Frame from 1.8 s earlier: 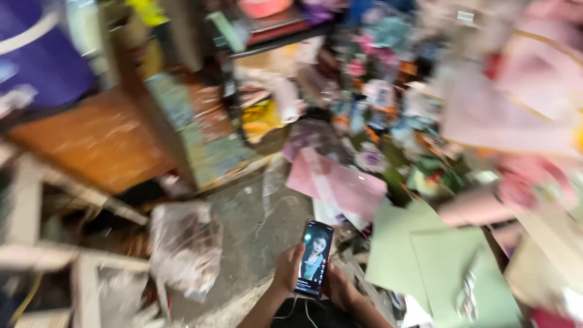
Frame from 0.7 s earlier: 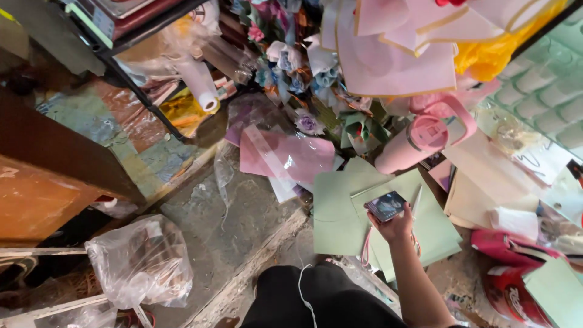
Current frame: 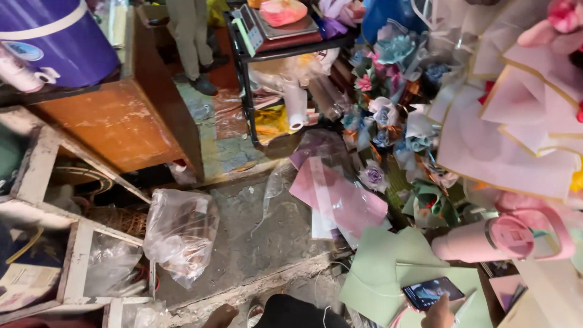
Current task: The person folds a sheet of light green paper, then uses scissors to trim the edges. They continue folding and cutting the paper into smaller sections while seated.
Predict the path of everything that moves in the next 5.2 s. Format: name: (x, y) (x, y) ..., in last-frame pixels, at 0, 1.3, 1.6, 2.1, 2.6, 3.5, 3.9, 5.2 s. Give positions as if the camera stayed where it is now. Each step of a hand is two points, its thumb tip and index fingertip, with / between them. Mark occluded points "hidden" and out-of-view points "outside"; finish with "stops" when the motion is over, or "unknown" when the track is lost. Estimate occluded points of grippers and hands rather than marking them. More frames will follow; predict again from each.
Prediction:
black smartphone: (432, 293) (395, 268) (403, 273) (389, 275) (401, 271) outside outside hidden
left hand: (250, 307)/(234, 312) (233, 320)/(232, 324) (252, 299)/(251, 304) (343, 280)/(341, 277) (374, 288)/(357, 277) (392, 315)/(389, 313) (373, 307)/(373, 304) (407, 281)/(412, 273)
right hand: (446, 295)/(441, 312) (396, 269)/(396, 277) (407, 275)/(403, 283) (385, 274)/(387, 284) (386, 281)/(388, 287) outside outside (432, 325)/outside

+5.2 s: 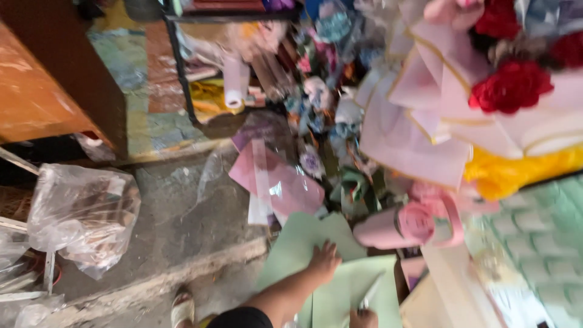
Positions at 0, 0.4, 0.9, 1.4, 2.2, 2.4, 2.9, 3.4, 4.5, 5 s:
silver scissors: (366, 301) (368, 297) (387, 303) (361, 289) (367, 325) stops
light green paper with blue-gray back: (353, 293) (359, 299) (329, 257) (293, 237) (346, 229) (341, 251) (346, 258) (327, 231) (317, 252) (320, 257)
stack of light green sheets: hidden (373, 304) (355, 292) (319, 293) (342, 307) stops
left hand: (333, 265)/(339, 257) (329, 265)/(333, 263) (278, 249)/(282, 249) (230, 254)/(233, 249) (295, 230)/(293, 219) (304, 235)/(301, 219) (307, 230)/(303, 221) (296, 231)/(295, 219) (293, 238)/(289, 231) (281, 242)/(269, 242)
right hand: (352, 306)/(357, 322) (354, 304)/(363, 304) (370, 309)/(380, 307) (353, 284)/(361, 276) (358, 270)/(372, 256) (357, 276)/(368, 268) (362, 272)/(368, 271) (335, 258)/(344, 256) (330, 261)/(319, 248) (369, 258)/(344, 241)

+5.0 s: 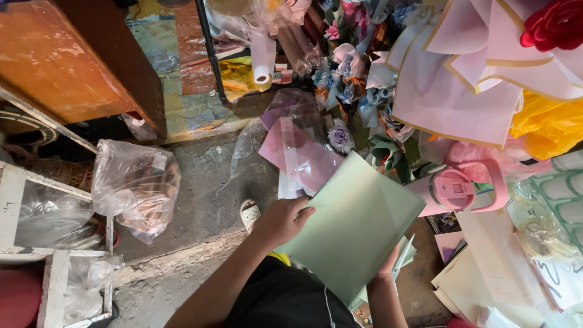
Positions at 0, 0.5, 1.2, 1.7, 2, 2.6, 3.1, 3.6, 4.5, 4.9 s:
light green paper with blue-gray back: (351, 226) (330, 211) (370, 228) (379, 216) (365, 210) (344, 191) (345, 212) (347, 214) (346, 207) (338, 207)
left hand: (312, 210)/(301, 210) (294, 206)/(289, 209) (336, 204)/(337, 199) (338, 209)/(339, 201) (325, 212)/(330, 204) (331, 205)/(335, 198) (331, 206)/(333, 204) (332, 210)/(333, 202) (335, 217)/(329, 217) (329, 214)/(323, 211)
right hand: (401, 230)/(375, 215) (360, 236)/(357, 226) (394, 250)/(404, 247) (405, 241)/(409, 244) (383, 229)/(390, 239) (328, 218)/(338, 204) (354, 227)/(363, 206) (346, 229)/(355, 219) (338, 225)/(354, 220) (340, 227)/(344, 217)

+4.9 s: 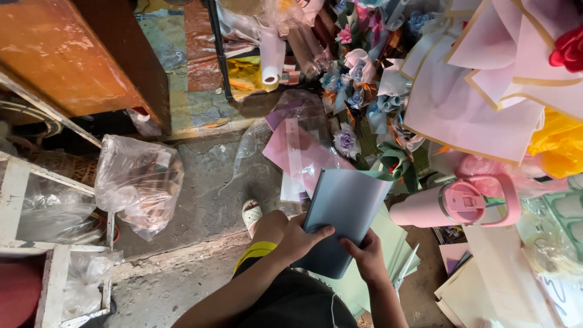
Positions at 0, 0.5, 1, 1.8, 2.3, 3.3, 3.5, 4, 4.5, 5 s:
light green paper with blue-gray back: (341, 220) (345, 221) (341, 223) (358, 228) (353, 236) (332, 228) (336, 227) (331, 225) (331, 228) (309, 229)
left hand: (332, 228)/(326, 223) (329, 229)/(325, 227) (326, 231)/(321, 218) (347, 239)/(340, 235) (345, 241)/(323, 247) (334, 232)/(306, 233) (339, 234)/(309, 240) (325, 229)/(311, 234) (321, 235)/(307, 232) (297, 233)/(283, 233)
right hand: (342, 241)/(347, 230) (341, 242)/(349, 236) (337, 244)/(347, 236) (348, 248)/(355, 245) (342, 256)/(353, 255) (369, 267)/(362, 255) (347, 253)/(352, 245) (336, 242)/(340, 239) (347, 232)/(345, 226) (344, 216)/(348, 210)

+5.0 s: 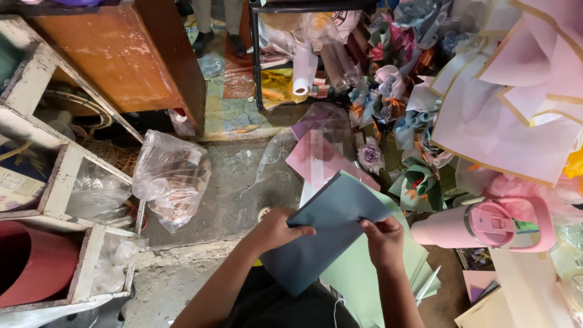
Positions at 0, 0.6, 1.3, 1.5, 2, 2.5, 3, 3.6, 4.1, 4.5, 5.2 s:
light green paper with blue-gray back: (326, 231) (319, 233) (315, 223) (316, 225) (314, 220) (306, 208) (287, 192) (324, 231) (323, 236) (322, 233) (304, 207)
left hand: (314, 233)/(301, 232) (308, 239)/(298, 236) (310, 221)/(303, 224) (308, 215)/(302, 214) (309, 215)/(307, 213) (300, 203)/(292, 197) (284, 189)/(279, 190) (317, 223)/(307, 222) (319, 231)/(313, 226) (318, 233)/(313, 228) (299, 206)/(291, 208)
right hand: (363, 223)/(367, 218) (389, 213)/(384, 220) (334, 227)/(336, 227) (334, 229)/(333, 225) (335, 232)/(337, 236) (330, 239)/(331, 242) (324, 243)/(325, 245) (351, 229)/(354, 228) (379, 215)/(383, 215) (393, 204)/(390, 216) (329, 259)/(329, 265)

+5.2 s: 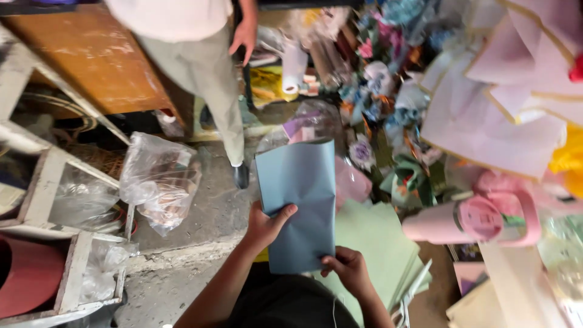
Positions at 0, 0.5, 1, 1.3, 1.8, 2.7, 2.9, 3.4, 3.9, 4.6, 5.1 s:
silver scissors: (407, 296) (421, 293) (416, 293) (412, 292) (416, 297) (411, 304) (410, 305) (430, 310) (387, 283) (257, 249) (225, 236)
light green paper with blue-gray back: (299, 207) (273, 188) (270, 185) (262, 181) (255, 180) (247, 182) (245, 181) (221, 180) (220, 174) (177, 165) (179, 169)
left hand: (294, 205)/(286, 208) (277, 195)/(266, 188) (269, 184)/(265, 180) (258, 180)/(256, 173) (252, 182)/(250, 175) (242, 183)/(245, 178) (240, 183)/(244, 178) (216, 184)/(217, 179) (215, 171)/(219, 172) (178, 173)/(178, 169) (187, 181)/(178, 177)
right hand: (325, 257)/(326, 264) (400, 306)/(395, 319) (399, 311)/outside (402, 313)/outside (398, 321)/outside outside outside (428, 327)/outside outside (349, 266)/(325, 291) (337, 253)/(305, 283)

